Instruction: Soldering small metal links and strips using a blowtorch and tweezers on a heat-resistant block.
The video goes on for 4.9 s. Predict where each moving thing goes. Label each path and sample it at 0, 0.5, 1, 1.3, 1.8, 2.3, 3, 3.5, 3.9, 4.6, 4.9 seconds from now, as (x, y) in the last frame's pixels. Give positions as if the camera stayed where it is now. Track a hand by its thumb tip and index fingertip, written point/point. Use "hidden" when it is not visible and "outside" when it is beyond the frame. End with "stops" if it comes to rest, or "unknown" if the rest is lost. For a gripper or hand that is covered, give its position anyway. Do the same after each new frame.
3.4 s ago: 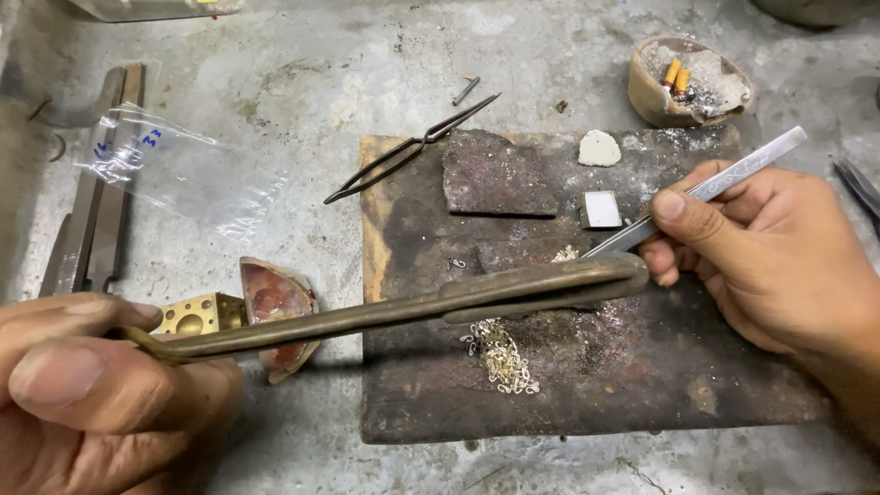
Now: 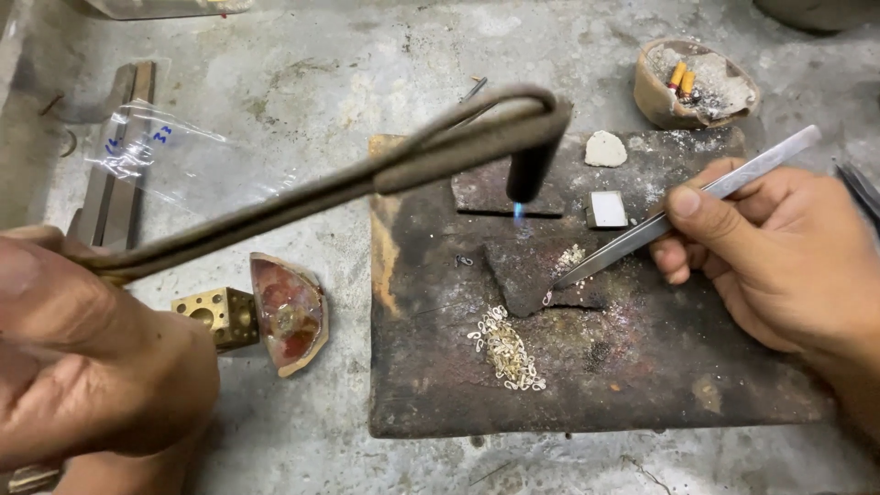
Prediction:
gas blowtorch: (330, 195) (242, 117) (246, 112) (249, 115) (255, 119) (271, 130) (275, 129) (283, 139) (311, 159) (356, 199) (357, 199)
long steel tweezers: (687, 208) (623, 187) (661, 212) (652, 249) (638, 266) (687, 266) (683, 267) (735, 209) (766, 222) (739, 225) (764, 206)
small metal link: (547, 297) (452, 263) (458, 262) (458, 262) (458, 262) (458, 262) (458, 262) hidden hidden hidden hidden
small metal link: hidden hidden hidden hidden hidden hidden (493, 326) (540, 286) (544, 291) stops
left hand: outside/(62, 291) outside outside/(2, 231) outside outside/(12, 237) outside/(19, 234) outside/(38, 251) outside/(41, 241) outside/(74, 235) (80, 218)/(126, 248) (84, 221)/(124, 246)
right hand: (678, 199)/(679, 218) (564, 211)/(575, 206) (586, 229)/(606, 194) (574, 269)/(585, 244) (565, 289)/(597, 266) (671, 286)/(672, 250) (625, 286)/(639, 268) (700, 220)/(699, 206) (747, 238)/(741, 208) (707, 250)/(702, 226) (762, 225)/(742, 199)

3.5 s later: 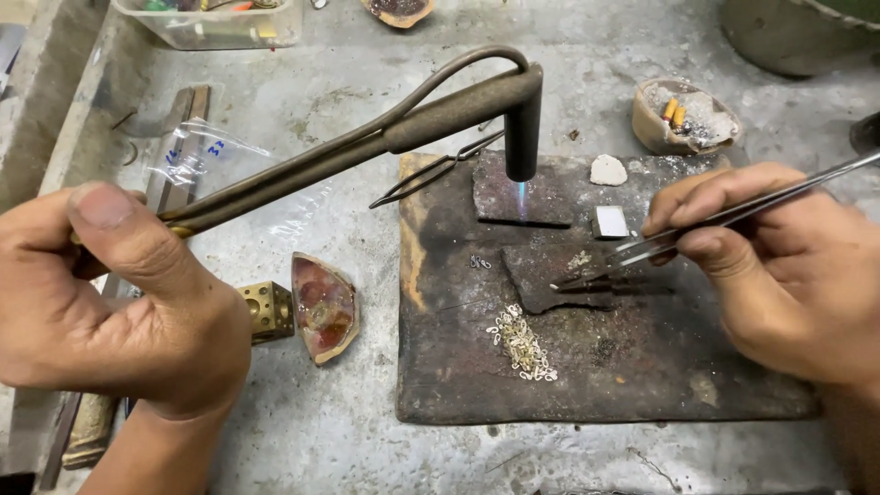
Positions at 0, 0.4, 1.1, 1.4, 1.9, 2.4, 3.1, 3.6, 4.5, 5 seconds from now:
gas blowtorch: (341, 153) (362, 171) (394, 207) (395, 207) (393, 209) (384, 207) (404, 225) (446, 282) (443, 279) (432, 275)
long steel tweezers: (722, 220) (750, 234) (727, 236) (748, 220) (774, 238) (758, 246) (718, 209) (704, 202) stops
left hand: (79, 193)/(140, 230) (116, 198)/(165, 226) (181, 210)/(201, 241) (184, 213)/(200, 239) (177, 207)/(220, 253) (178, 210)/(199, 248) (203, 210)/(225, 311) (254, 271)/(259, 279) (251, 260)/(256, 303) (244, 268)/(248, 293)
right hand: (693, 229)/(691, 218) (734, 247)/(728, 223) (700, 257)/(695, 238) (746, 237)/(730, 215) (754, 264)/(727, 261) (734, 277)/(711, 271) (706, 222)/(689, 219) (686, 216)/(668, 216) stops

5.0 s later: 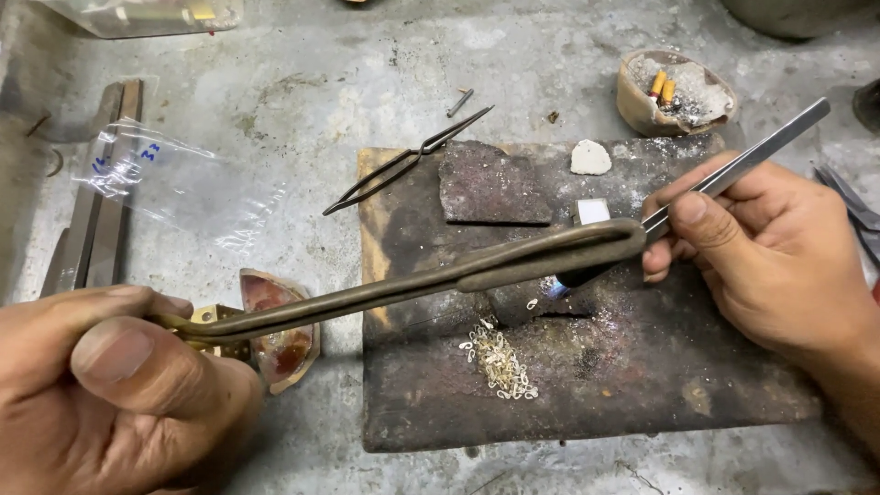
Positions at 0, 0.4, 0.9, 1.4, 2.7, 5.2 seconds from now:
gas blowtorch: (392, 290) (390, 281) (399, 311) (400, 309) (386, 263) hidden
left hand: (154, 307)/(173, 329) (129, 298)/(149, 328) (109, 337)/(125, 307) (138, 326)/(142, 314) (103, 293)/(143, 281) unknown
right hand: (679, 202)/(660, 201) (680, 202)/(660, 204) (677, 202)/(656, 205) (677, 205)/(658, 201) (680, 206)/(656, 206) (692, 221)/(679, 209)

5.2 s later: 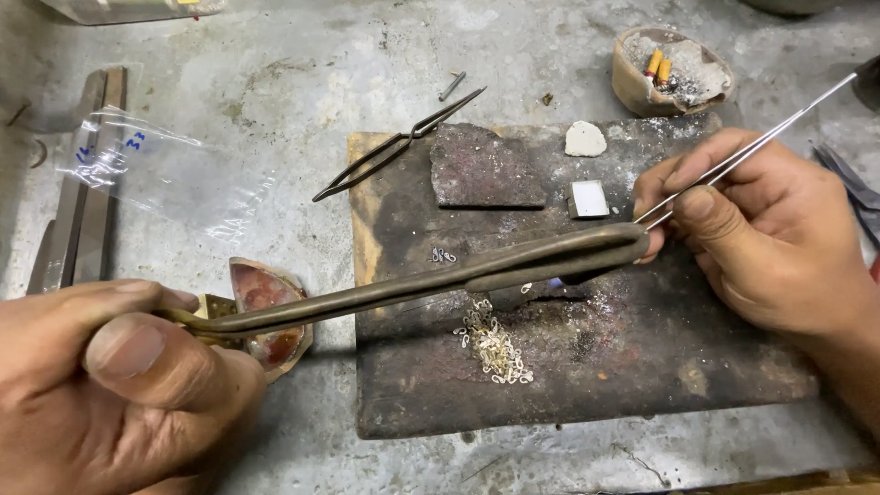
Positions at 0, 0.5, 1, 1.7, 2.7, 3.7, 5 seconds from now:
gas blowtorch: hidden (398, 302) (361, 289) (366, 283) (415, 306) (412, 301) (373, 294)
long steel tweezers: (715, 175) (724, 180) (758, 189) (758, 186) (732, 174) (730, 173) (658, 155)
right hand: (690, 201)/(677, 189) (698, 207)/(692, 184) (754, 179)/(761, 173) (728, 185)/(721, 176) (694, 170)/(692, 183) (690, 169)/(689, 181) (633, 160)/(627, 174)

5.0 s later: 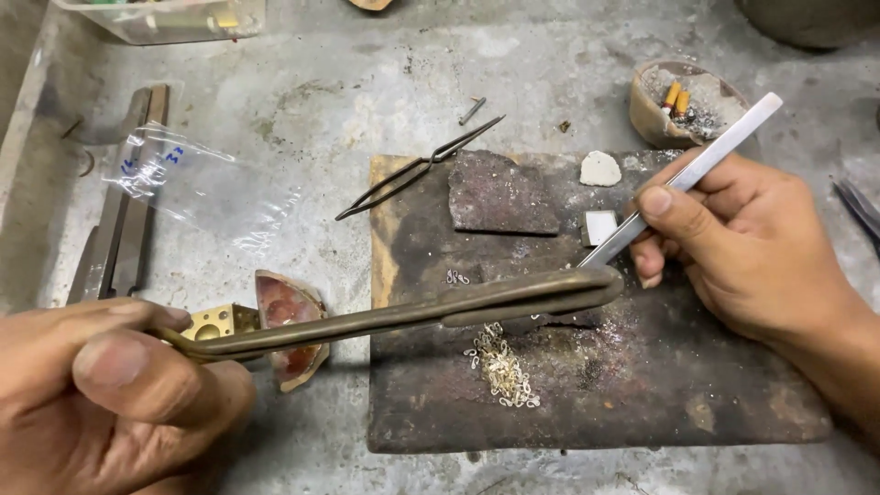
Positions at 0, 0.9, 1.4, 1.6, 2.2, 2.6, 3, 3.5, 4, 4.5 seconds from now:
gas blowtorch: (385, 319) (392, 316) (394, 310) (388, 313) (394, 314) (392, 319) (380, 321) (390, 320) (389, 319) (379, 299)
left hand: (117, 322)/(147, 331) (146, 308)/(187, 346) (137, 314)/(171, 328) (124, 308)/(176, 340) (127, 319)/(178, 323) (146, 307)/(190, 353) (92, 334)/(123, 324) (146, 321)/(184, 373) (148, 310)/(190, 359) (141, 290)/(122, 259)
right hand: (642, 199)/(637, 211) (637, 202)/(630, 218) (636, 203)/(624, 221) stops

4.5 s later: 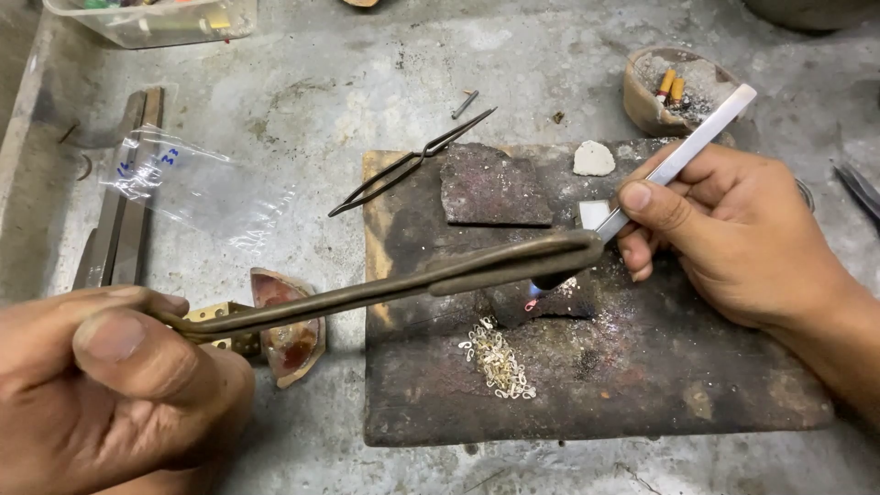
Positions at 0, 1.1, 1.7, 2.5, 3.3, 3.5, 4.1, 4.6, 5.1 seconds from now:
gas blowtorch: (371, 293) (317, 218) (188, 138) (202, 159) (366, 272) (384, 279) (369, 262) (372, 255) (344, 263)
long steel tweezers: (649, 186) (647, 190) (602, 146) (649, 286) (713, 198) (746, 185) (716, 200) stops
small metal link: (531, 305) (529, 304) (427, 275) hidden hidden hidden hidden hidden hidden
left hand: (131, 287)/(111, 257) (21, 272)/(101, 302) outside outside (119, 292)/(148, 306) (159, 307)/(185, 302) (123, 265)/(161, 283) (124, 264)/(162, 281) (211, 309)/(202, 324)
right hand: (624, 192)/(618, 212) (623, 191)/(617, 212) (550, 181)/(556, 167) (599, 311)/(606, 272) (696, 218)/(682, 202) (716, 215)/(698, 196) (692, 226)/(671, 209) (684, 238)/(668, 219) (672, 233)/(668, 216)

